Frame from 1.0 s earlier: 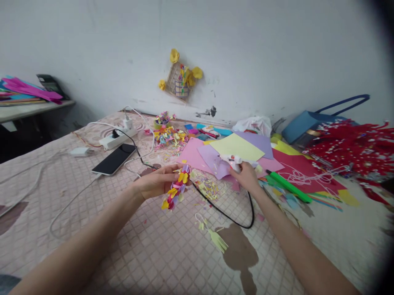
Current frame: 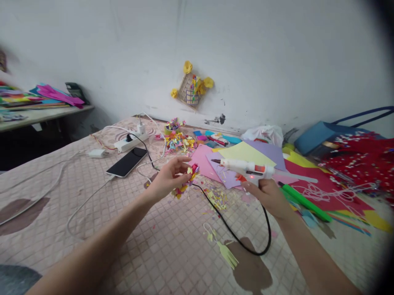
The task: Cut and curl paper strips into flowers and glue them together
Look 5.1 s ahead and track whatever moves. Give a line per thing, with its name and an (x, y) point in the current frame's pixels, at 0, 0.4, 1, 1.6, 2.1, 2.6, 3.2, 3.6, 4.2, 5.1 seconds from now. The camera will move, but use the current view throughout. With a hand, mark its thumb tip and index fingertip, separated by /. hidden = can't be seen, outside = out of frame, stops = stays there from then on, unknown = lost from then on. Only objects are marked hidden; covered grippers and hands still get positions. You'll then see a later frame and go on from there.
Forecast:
multicolored paper flower cluster: (185, 181) (187, 185) (186, 188) (185, 189) (185, 188) (185, 189) (185, 188) (187, 189) (187, 189) (190, 197)
white hot glue gun: (247, 170) (245, 175) (248, 177) (245, 180) (246, 180) (239, 174) (234, 170) (224, 169) stops
pale yellow paper tassel with string: (224, 250) (224, 250) (224, 250) (224, 250) (224, 250) (224, 250) (224, 250) (224, 250) (221, 236) (217, 211)
left hand: (192, 175)/(192, 162) (190, 177)/(195, 165) (189, 180)/(196, 166) (188, 181)/(197, 166) (188, 180)/(197, 166) (189, 181)/(197, 168) (189, 181)/(197, 168) (191, 183)/(197, 172) (191, 182)/(197, 171) (194, 191)/(203, 177)
right hand: (241, 182)/(237, 183) (239, 189)/(243, 200) (240, 191)/(245, 203) (239, 192)/(235, 191) (239, 192)/(240, 195) unknown

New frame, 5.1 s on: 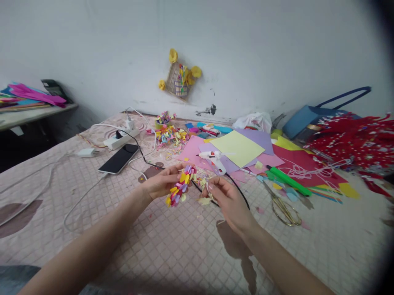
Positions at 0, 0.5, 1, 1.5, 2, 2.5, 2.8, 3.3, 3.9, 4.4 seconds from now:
pale yellow paper tassel with string: (205, 195) (204, 186) (199, 181) (197, 182) (198, 186) (198, 186) (198, 187) (198, 186) (199, 189) (200, 191)
right hand: (209, 185)/(208, 189) (206, 172)/(206, 175) (203, 172)/(202, 175) (200, 175)/(201, 178) (199, 176)/(200, 178) (199, 176)/(201, 175) (198, 177)/(200, 175) (198, 177)/(199, 174) (198, 177)/(199, 173) (201, 174)/(198, 172)

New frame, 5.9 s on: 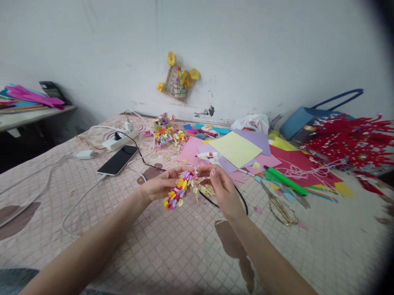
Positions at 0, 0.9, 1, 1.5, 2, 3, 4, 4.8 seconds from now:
multicolored paper flower cluster: (179, 190) (178, 176) (178, 171) (170, 148) (166, 137) (165, 137) (182, 148) (177, 151)
pale yellow paper tassel with string: (201, 188) (196, 178) (196, 175) (191, 151) (186, 138) (186, 135) hidden hidden
left hand: (182, 184)/(193, 171) (182, 170)/(190, 156) (183, 164)/(192, 150) (182, 139)/(188, 128) (176, 124)/(182, 115) (177, 124)/(185, 118) (193, 136)/(199, 131) (187, 138)/(194, 132)
right hand: (212, 170)/(201, 171) (214, 176)/(201, 174) (216, 176)/(201, 173) (223, 171)/(215, 169) (240, 172)/(239, 175) (212, 151)/(206, 149) (195, 145)/(195, 147) (224, 146)/(226, 148)

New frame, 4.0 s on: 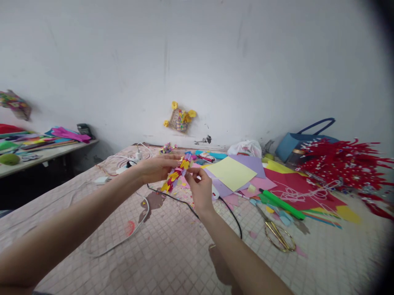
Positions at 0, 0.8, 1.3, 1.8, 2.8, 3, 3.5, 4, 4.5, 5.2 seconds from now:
multicolored paper flower cluster: (176, 174) (173, 176) (166, 169) (159, 161) (182, 170) (187, 170) (185, 169) (192, 173) (201, 177) (205, 180)
left hand: (183, 165)/(187, 161) (180, 166)/(185, 161) (171, 161)/(174, 158) (161, 155)/(165, 151) (185, 162)/(187, 156) (189, 161)/(191, 155) (188, 161)/(188, 156) (195, 165)/(196, 158) (204, 170)/(198, 158) (212, 178)/(203, 162)
right hand: (186, 171)/(187, 172) (203, 171)/(205, 173) (217, 219)/(219, 219) (274, 230)/(278, 240) (208, 185)/(207, 189) (206, 189)/(208, 196) (200, 199)/(201, 197) (207, 196)/(206, 206) (201, 195)/(206, 187) (203, 193)/(208, 186)

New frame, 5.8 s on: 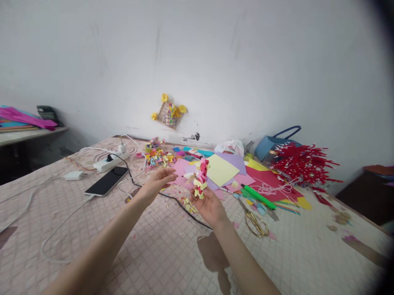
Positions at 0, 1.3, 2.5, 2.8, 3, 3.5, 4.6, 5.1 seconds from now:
multicolored paper flower cluster: (200, 179) (185, 193) (185, 194) (185, 194) (186, 194) (180, 196) stops
left hand: (177, 175)/(176, 172) (181, 184)/(184, 185) (179, 180)/(181, 181) (179, 179)/(180, 180) (175, 178)/(176, 177) (176, 201)/(177, 194) (176, 197)/(173, 193) (177, 197)/(174, 196)
right hand: (202, 190)/(200, 184) (189, 204)/(185, 198) (188, 208)/(184, 199) (189, 206)/(184, 197) (189, 206)/(185, 196) (181, 210)/(180, 194) (176, 213)/(177, 196) (176, 214)/(177, 197)

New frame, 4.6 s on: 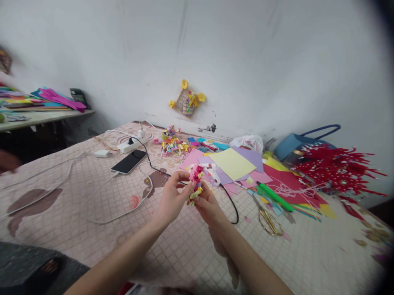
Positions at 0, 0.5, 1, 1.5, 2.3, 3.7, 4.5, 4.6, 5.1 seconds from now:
multicolored paper flower cluster: (195, 184) (196, 183) (195, 183) (187, 182) (177, 194) (172, 202) stops
white hot glue gun: (212, 170) (212, 170) (212, 170) (212, 170) (211, 166) (202, 191) (193, 186) stops
left hand: (194, 182)/(192, 179) (195, 183)/(192, 182) (197, 183)/(191, 181) (189, 181)/(183, 178) (178, 194)/(175, 191) (176, 193)/(173, 196) (174, 192)/(170, 197) stops
right hand: (194, 198)/(194, 182) (194, 198)/(194, 184) (193, 199)/(193, 184) (193, 197)/(190, 186) (212, 170)/(213, 169) (205, 201)/(209, 205) (199, 196)/(199, 195) (198, 195)/(196, 192) (197, 194)/(194, 189)

